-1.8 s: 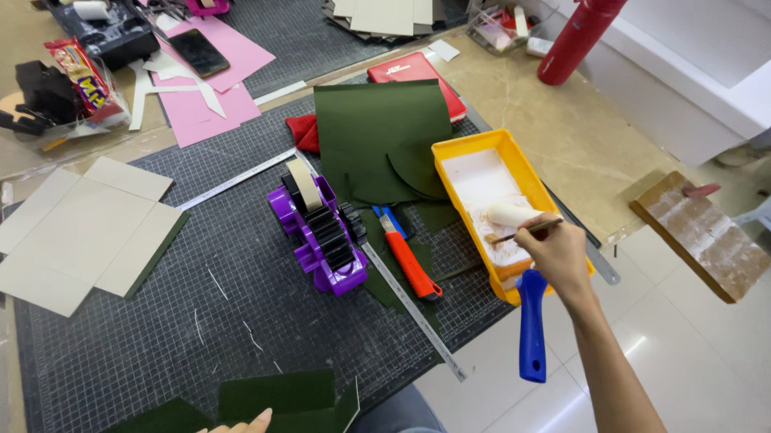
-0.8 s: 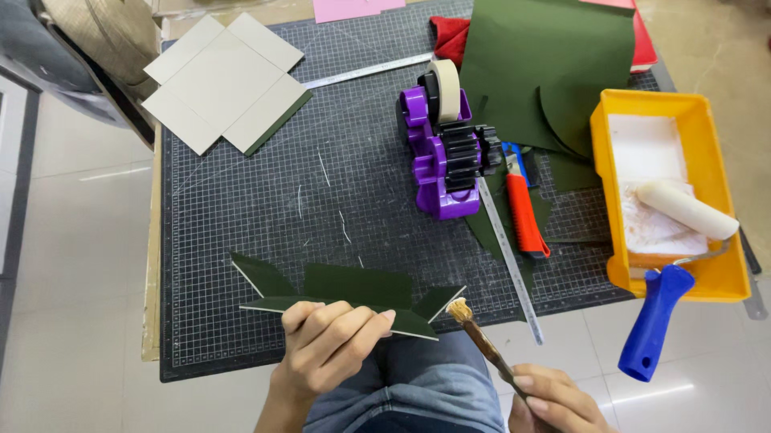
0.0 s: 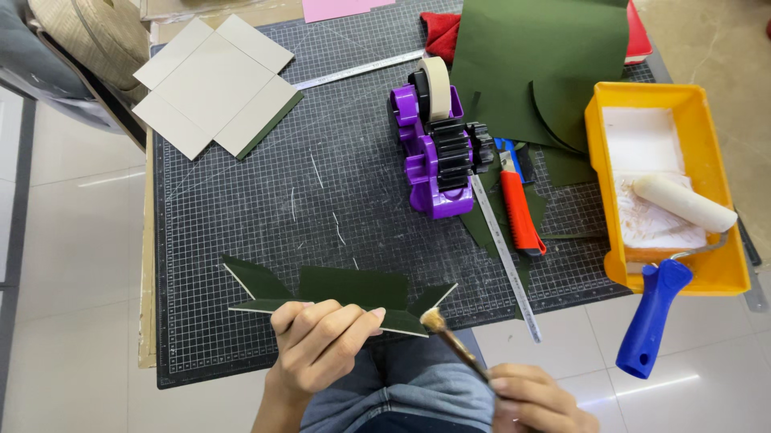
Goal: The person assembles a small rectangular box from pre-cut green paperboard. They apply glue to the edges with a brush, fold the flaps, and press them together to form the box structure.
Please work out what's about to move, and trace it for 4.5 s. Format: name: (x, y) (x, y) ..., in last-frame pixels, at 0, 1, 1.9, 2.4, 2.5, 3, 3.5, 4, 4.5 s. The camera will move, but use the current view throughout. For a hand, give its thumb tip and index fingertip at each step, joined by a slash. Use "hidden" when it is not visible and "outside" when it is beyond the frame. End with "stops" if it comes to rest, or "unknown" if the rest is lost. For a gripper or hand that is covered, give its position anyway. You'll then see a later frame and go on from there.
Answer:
green and grey paperboard box blank: (341, 301) (343, 302) (345, 303) (344, 321) (339, 335) (330, 373) (326, 365) (338, 343) (340, 337)
wooden glue brush: (470, 360) (534, 347) (489, 368) (531, 312) (515, 307) (476, 355) (455, 365) (482, 334) (506, 307)
left hand: (378, 319)/(380, 315) (380, 321)/(379, 315) (379, 322)/(378, 316) (373, 362)/(377, 353) (374, 395)/(378, 379) outside outside (364, 388)/(367, 391) (363, 375)/(370, 375)
right hand: (501, 386)/(525, 394) (521, 368)/(542, 369) (506, 384)/(527, 385) (535, 320)/(540, 311) (523, 318)/(524, 307) (499, 381)/(465, 373) outside/(452, 398) (541, 394)/(488, 362) (493, 395)/(498, 331)

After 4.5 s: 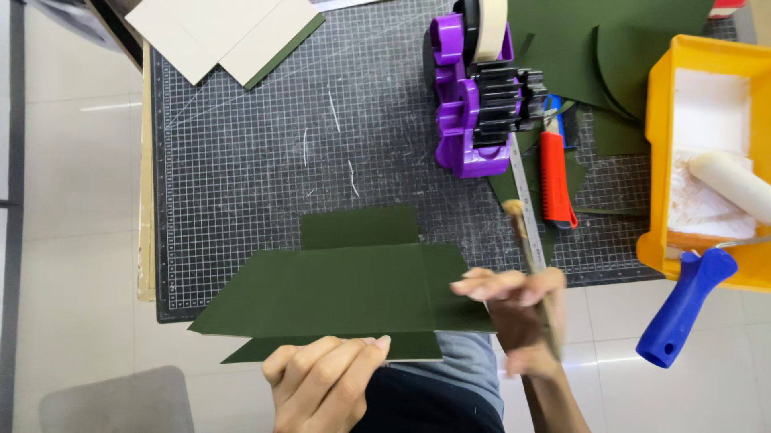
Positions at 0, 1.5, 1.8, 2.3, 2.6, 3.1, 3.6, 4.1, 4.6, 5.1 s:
green and grey paperboard box blank: (352, 292) (352, 267) (336, 277) (326, 277) (321, 278) (313, 282) (349, 279) (360, 264) (364, 255) (365, 255)
wooden glue brush: (537, 277) outside outside outside outside outside (568, 273) (507, 238) (489, 235) (489, 235)
red cloth: outside outside outside outside outside (329, 124) (369, 166) stops
large dark green paper sheet: (590, 46) (590, 46) (590, 46) outside (615, 19) stops
left hand: (374, 334)/(382, 337) (391, 288)/(386, 272) (385, 268)/(377, 253) unknown
right hand: (511, 367)/(524, 302) outside outside outside outside outside (524, 309)/(526, 272) (460, 248)/(462, 242) (442, 248)/(447, 244) (441, 249)/(448, 247)

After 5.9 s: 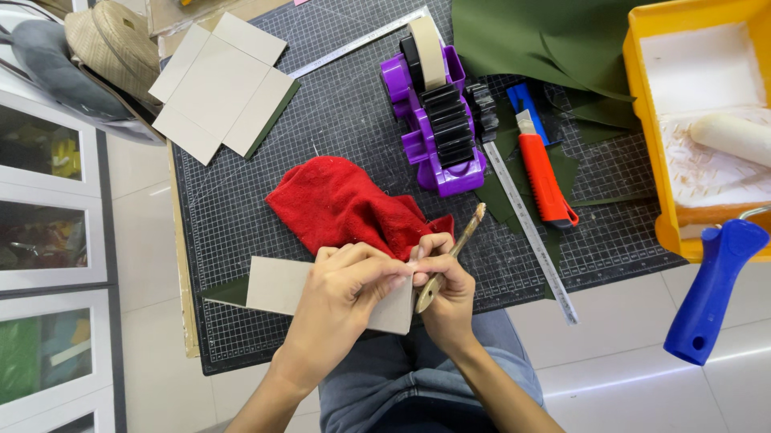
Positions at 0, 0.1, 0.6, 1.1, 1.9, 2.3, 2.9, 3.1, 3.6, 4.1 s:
green and grey paperboard box blank: (325, 293) (328, 291) (326, 274) stops
wooden glue brush: (451, 257) (453, 254) (531, 287) (492, 331) (498, 335) (533, 287) (496, 313) (490, 314) (491, 326) (490, 318)
left hand: (401, 280)/(409, 270) (400, 278)/(409, 268) (398, 255)/(406, 248) (399, 252)/(400, 237) (405, 309)/(393, 279) (415, 314)/(393, 298) (415, 306)/(396, 301) stops
right hand: (408, 274)/(410, 271) (409, 271)/(411, 266) (504, 346)/(486, 312) (398, 311)/(423, 322) (400, 315)/(421, 319) (547, 391)/(486, 323) (535, 319)/(508, 315) (521, 325)/(500, 315) (525, 323)/(496, 320) (532, 314)/(499, 315)

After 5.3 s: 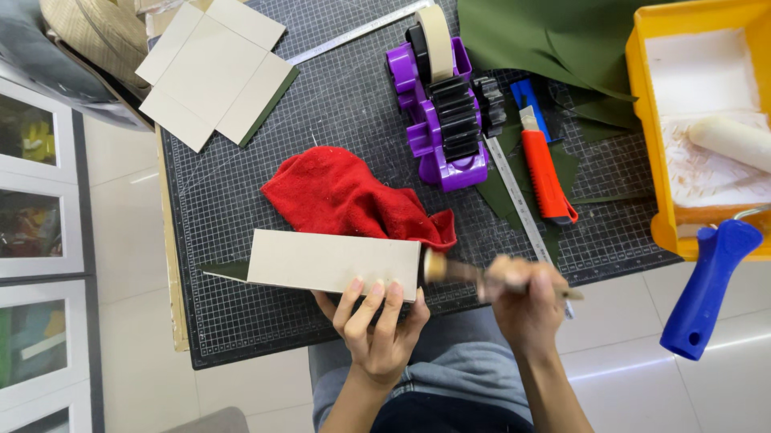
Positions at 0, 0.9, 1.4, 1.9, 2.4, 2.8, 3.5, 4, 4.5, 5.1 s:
green and grey paperboard box blank: (331, 265) (332, 284) (327, 298) (325, 305) (329, 301) (319, 306) (320, 317) (324, 314) (322, 314) (318, 313)
wooden glue brush: (501, 280) (694, 225) stops
small piece of masking tape: hidden hidden hidden (470, 126) (457, 126) (449, 220) (405, 232) (409, 229) stops
left hand: (420, 291)/(401, 288) (419, 299)/(406, 298) (416, 316)/(406, 315) (410, 320)/(404, 326) (416, 320)/(404, 319) (396, 328)/(388, 312) (390, 301)/(412, 277) (399, 294)/(405, 277) (396, 294)/(405, 276) (393, 298)/(405, 284)
right hand: (542, 282)/(508, 289) (750, 217)/(740, 210) (488, 101)/(464, 82) (472, 61)/(486, 96) (457, 116)/(470, 111) (449, 259)/(448, 230) (414, 270)/(411, 236) stops

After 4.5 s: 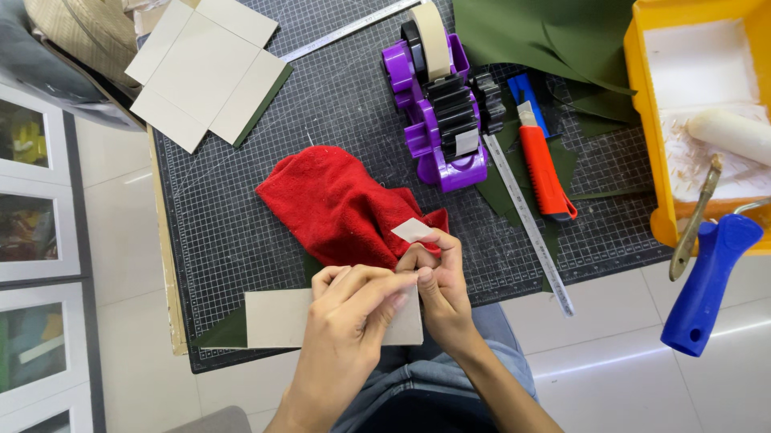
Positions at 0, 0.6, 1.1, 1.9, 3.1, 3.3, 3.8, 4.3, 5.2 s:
green and grey paperboard box blank: (328, 318) (324, 317) (317, 325) (310, 329) (313, 327) (308, 330) (313, 328) (319, 315) (321, 306)
small piece of masking tape: (411, 230) (415, 228) (449, 295) (433, 323) (424, 321) (420, 321) (413, 323) (415, 311) (415, 300)
left hand: (404, 297)/(413, 279) (400, 301)/(413, 287) (399, 307)/(409, 297) (381, 324)/(403, 307) (392, 314)/(393, 285) (389, 305)/(387, 277) (397, 309)/(399, 299) (401, 288)/(401, 282) (405, 275)/(402, 265)
right hand: (420, 271)/(419, 235) (420, 275)/(418, 236) (462, 294)/(458, 294) (437, 323)/(437, 324) (416, 345)/(434, 306) (409, 342)/(416, 292) (453, 295)/(427, 293) (425, 286)/(418, 309) (426, 271)/(406, 258)

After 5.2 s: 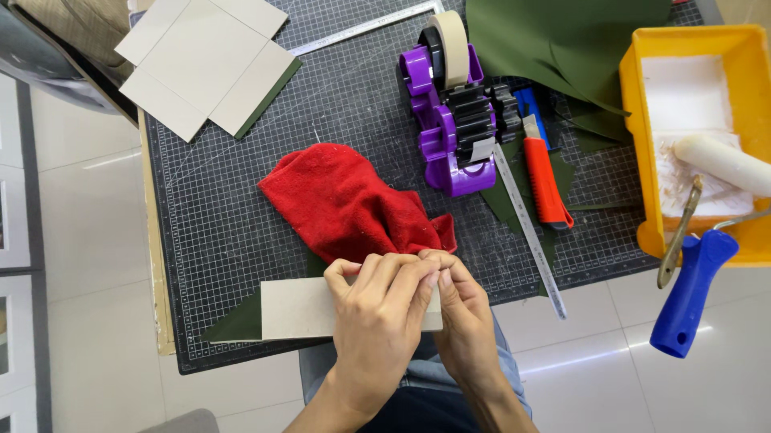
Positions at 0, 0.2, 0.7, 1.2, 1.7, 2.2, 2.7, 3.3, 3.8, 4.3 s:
green and grey paperboard box blank: (343, 307) (345, 304) (349, 310) (349, 304) (350, 317) (342, 336) (245, 355) (289, 275) (271, 270) (267, 268)
wooden glue brush: (679, 232) (679, 232) (679, 232) (679, 232) (679, 232) (679, 232) (679, 232) (679, 232) (679, 232) (691, 213)
small piece of masking tape: (434, 301) (434, 299) (434, 301) (434, 301) (431, 303) (371, 302) (116, 334) (198, 255) (189, 244) (182, 242)
left hand: (437, 275)/(433, 265) (437, 275)/(435, 265) (438, 277)/(425, 260) (443, 282)/(430, 254) (437, 335)/(426, 252) (287, 342)/(295, 301) (205, 391)/(187, 370) (312, 298)/(307, 263) (335, 288)/(336, 258) (335, 281)/(335, 256)
right hand: (445, 272)/(424, 259) (442, 271)/(424, 258) (444, 262)/(429, 275) (445, 281)/(429, 266) (441, 275)/(423, 271) (487, 158)/(494, 144) (538, 191)/(550, 170) (400, 334)/(392, 272) (705, 254)/(694, 236) (701, 227)/(686, 214)

